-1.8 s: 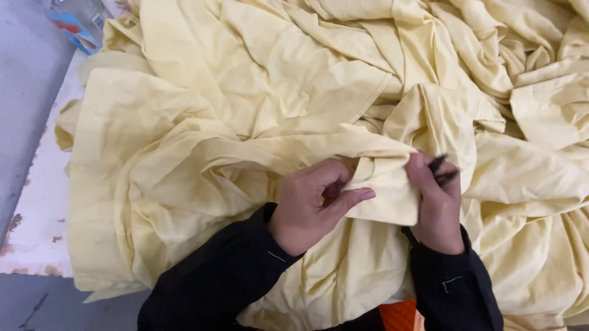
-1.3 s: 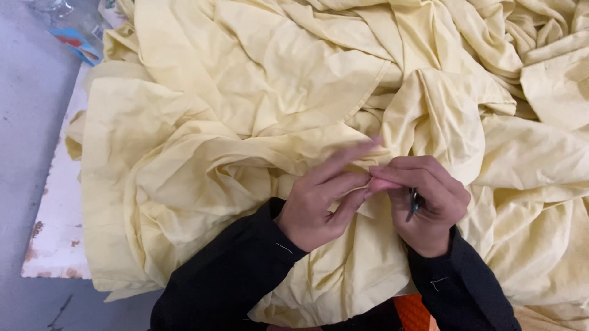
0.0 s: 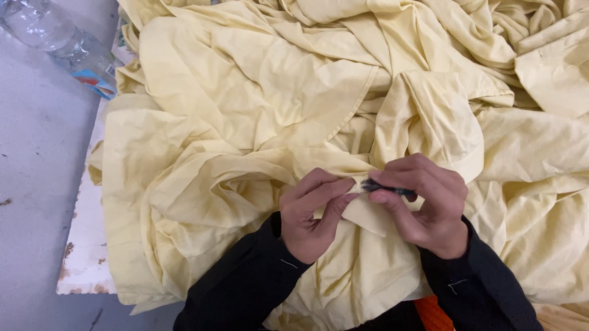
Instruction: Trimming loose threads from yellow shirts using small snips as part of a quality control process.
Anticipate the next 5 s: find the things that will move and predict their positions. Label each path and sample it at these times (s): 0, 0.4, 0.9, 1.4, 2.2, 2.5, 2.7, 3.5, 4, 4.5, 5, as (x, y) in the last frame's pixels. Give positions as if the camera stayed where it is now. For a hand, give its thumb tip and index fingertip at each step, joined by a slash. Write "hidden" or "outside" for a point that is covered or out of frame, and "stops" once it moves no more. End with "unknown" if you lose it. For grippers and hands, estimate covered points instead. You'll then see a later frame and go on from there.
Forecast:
small black thread snips: (385, 188) (386, 190) (417, 186) (376, 193) (409, 198) (428, 189) (392, 185) (437, 157) (407, 169) (369, 178) (406, 169)
yellow shirt: (258, 179) (260, 178) (259, 178) (258, 177) (258, 178) (258, 179) (259, 178) (253, 178) (250, 180) (254, 179) (245, 184)
left hand: (350, 192)/(353, 183) (354, 193)/(357, 186) (350, 193)/(356, 188) (346, 184)/(353, 177) (354, 187)/(353, 183) (359, 190)/(354, 186) (356, 186)/(349, 184) (361, 190)/(356, 176) (349, 184)/(350, 181) (357, 186)/(352, 179) (313, 162)/(308, 158)
right hand: (373, 191)/(377, 177) (370, 194)/(376, 175) (395, 195)/(409, 165) (361, 196)/(371, 170) (368, 186)/(381, 163) (395, 179)/(394, 173) (374, 188)/(376, 162) (412, 152)/(397, 162) (373, 165)/(401, 126) (361, 181)/(363, 164) (377, 164)/(383, 161)

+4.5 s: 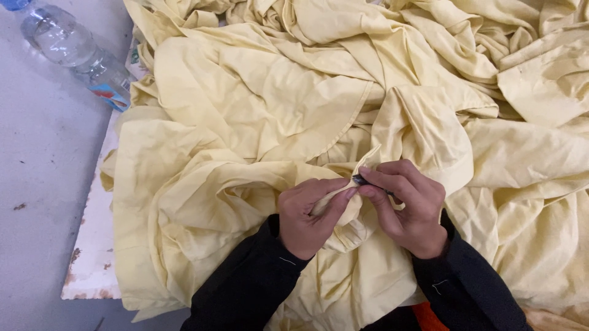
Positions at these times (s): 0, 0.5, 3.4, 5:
small black thread snips: (366, 181) (400, 174) (416, 326) outside
yellow shirt: (260, 182) (251, 188) (239, 265) (246, 253)
left hand: (355, 188)/(350, 182) (315, 166)/(310, 163) (346, 328)/(315, 281) (359, 317)/(353, 289)
right hand: (358, 184)/(360, 168) (373, 171)/(379, 167) outside/(419, 306) outside

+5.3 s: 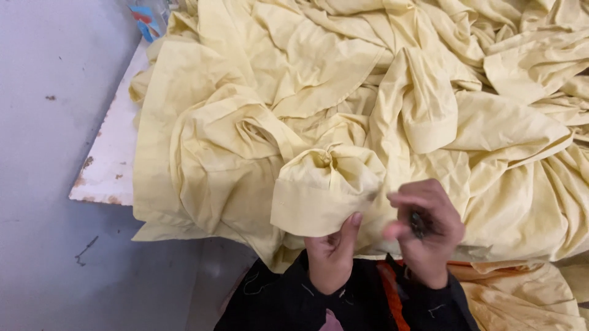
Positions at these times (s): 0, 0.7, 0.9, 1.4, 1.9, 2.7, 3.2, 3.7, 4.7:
small black thread snips: (418, 223) (380, 226) (382, 225) (437, 214) (401, 205) (389, 212) (382, 207) (396, 195) (440, 227)
left hand: (359, 218)/(344, 189) (355, 225)/(337, 203) (356, 226)/(333, 203) (353, 224)/(319, 193) (356, 223)/(324, 192) (344, 215)/(302, 180) (345, 217)/(302, 181) (334, 201)/(330, 180) (366, 228)/(368, 198)
right hand: (389, 229)/(392, 203) (378, 194)/(380, 193) (382, 193)/(381, 194) (423, 190)/(414, 195) (370, 196)/(382, 205) (376, 215)/(384, 199) (374, 205)/(379, 200) (396, 188)/(380, 183) (403, 204)/(403, 205)

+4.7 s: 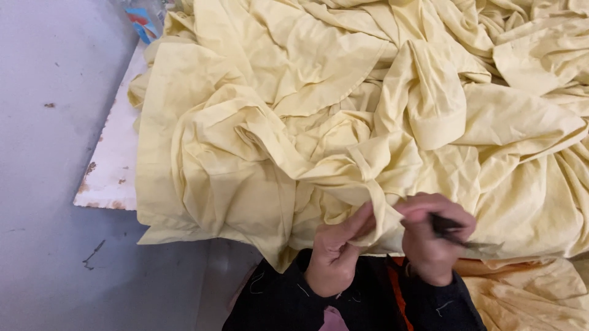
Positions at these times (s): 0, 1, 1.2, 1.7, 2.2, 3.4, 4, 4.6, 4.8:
small black thread snips: (448, 231) (366, 236) (372, 206) (417, 207) (463, 232) (389, 224) (395, 225) (415, 229) (450, 256)
yellow shirt: (276, 158) (274, 154) (278, 155) (283, 162) (275, 170) (281, 176) (278, 177) stops
left hand: (371, 232)/(373, 202) (312, 200)/(269, 191) (339, 217)/(302, 208) (359, 208)/(357, 190) (367, 226)/(379, 226) (372, 226)/(371, 225) (372, 229)/(371, 222) (372, 230)/(374, 218) (354, 225)/(360, 231)
right hand: (409, 207)/(409, 208) (345, 234)/(343, 207) (358, 203)/(368, 169) (383, 201)/(379, 203) (415, 204)/(414, 197) (385, 228)/(398, 216) (388, 226)/(399, 218) (389, 234)/(401, 211) (418, 247)/(410, 255)

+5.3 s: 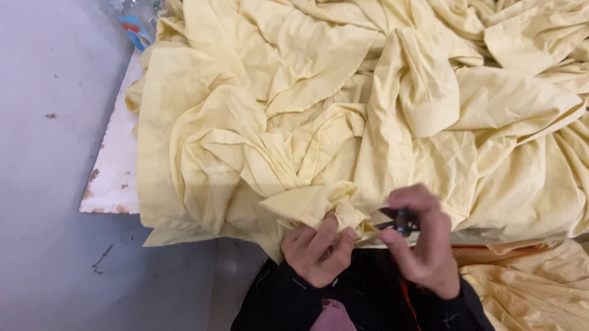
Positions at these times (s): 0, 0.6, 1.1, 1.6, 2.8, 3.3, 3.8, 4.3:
small black thread snips: (398, 221) (387, 225) (373, 220) (389, 220) (343, 249) (450, 176) (484, 132) (502, 6)
yellow shirt: (267, 167) (269, 168) (269, 170) (270, 170) (263, 174) (273, 177) (291, 174) (348, 81)
left hand: (346, 230)/(350, 233) (352, 231)/(351, 235) (348, 225)/(348, 234) (325, 223)/(339, 213) (352, 316)/(372, 293) (353, 240)/(347, 228) (411, 200)/(419, 188) outside
right hand: (382, 233)/(392, 200) (378, 221)/(379, 214) (373, 220)/(376, 213) (362, 218)/(363, 213) (329, 274)/(304, 238) (414, 159)/(429, 158) (451, 108)/(451, 118) (454, 21)/(451, 4)

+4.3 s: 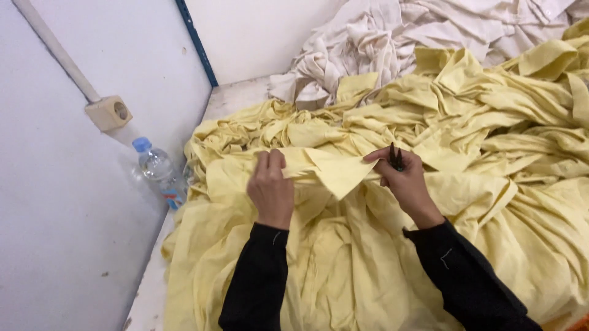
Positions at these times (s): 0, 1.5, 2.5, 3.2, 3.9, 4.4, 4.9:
small black thread snips: (395, 157) (370, 150) (434, 118) (386, 130) (358, 156) (361, 152) (357, 155)
yellow shirt: (318, 216) (322, 202) (345, 201) (328, 202) (335, 215) (326, 211) (320, 215)
left hand: (279, 174)/(284, 170) (315, 142)/(316, 146) (349, 156)/(349, 157) (309, 151)/(302, 150) (320, 151)/(328, 157) (329, 148)/(323, 149) (333, 158)/(320, 155)
right hand: (372, 168)/(366, 160) (343, 159)/(338, 150) (419, 96)/(416, 112) (369, 137)/(377, 127) (329, 154)/(340, 153) (333, 150)/(340, 147) (332, 159)/(333, 154)

